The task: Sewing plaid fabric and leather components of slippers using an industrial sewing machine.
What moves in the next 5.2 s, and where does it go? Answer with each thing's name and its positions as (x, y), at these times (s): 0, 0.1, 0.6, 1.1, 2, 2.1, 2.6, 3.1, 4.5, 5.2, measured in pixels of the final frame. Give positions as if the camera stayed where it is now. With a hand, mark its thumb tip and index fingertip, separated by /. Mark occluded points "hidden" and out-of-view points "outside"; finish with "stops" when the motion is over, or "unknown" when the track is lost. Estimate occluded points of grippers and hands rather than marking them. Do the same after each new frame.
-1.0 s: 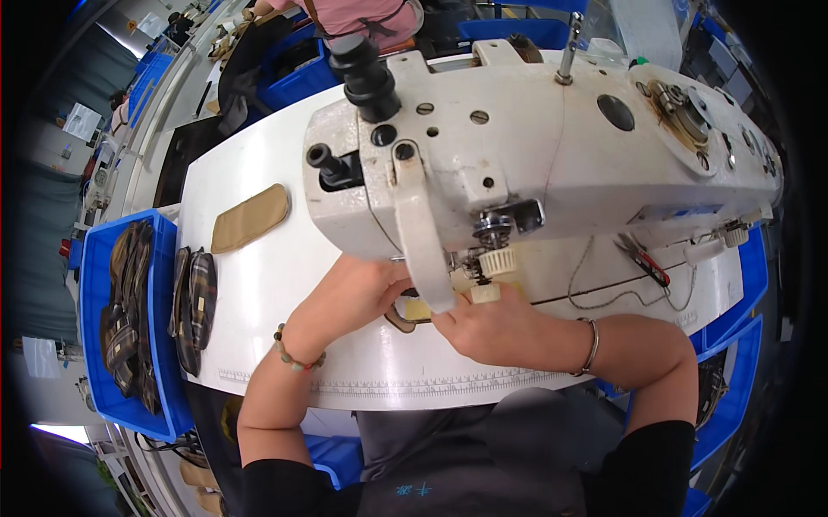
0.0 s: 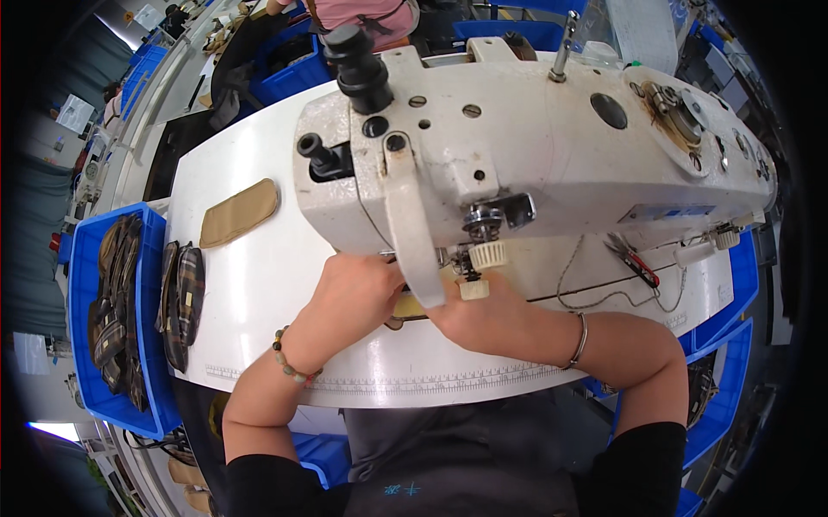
plaid fabric and tan leather slipper piece: hidden (328, 246) (328, 247) (327, 218) (350, 211) (350, 209) (340, 217) (326, 238) (322, 248) (320, 252)
left hand: (392, 284)/(403, 275) (399, 284)/(400, 276) (406, 285)/(404, 269) (389, 284)/(402, 263) (391, 269)/(409, 252) (393, 270)/(413, 253) (401, 278)/(419, 261) (398, 282)/(411, 265) (397, 288)/(407, 272) (388, 271)/(398, 263)
right hand: (439, 306)/(428, 286) (439, 300)/(428, 282) (439, 298)/(437, 291) (442, 272)/(440, 260) (443, 262)/(431, 257) (444, 261)/(432, 257) (441, 282)/(438, 273) (442, 284)/(436, 275) (446, 295)/(436, 276) (447, 306)/(453, 303)

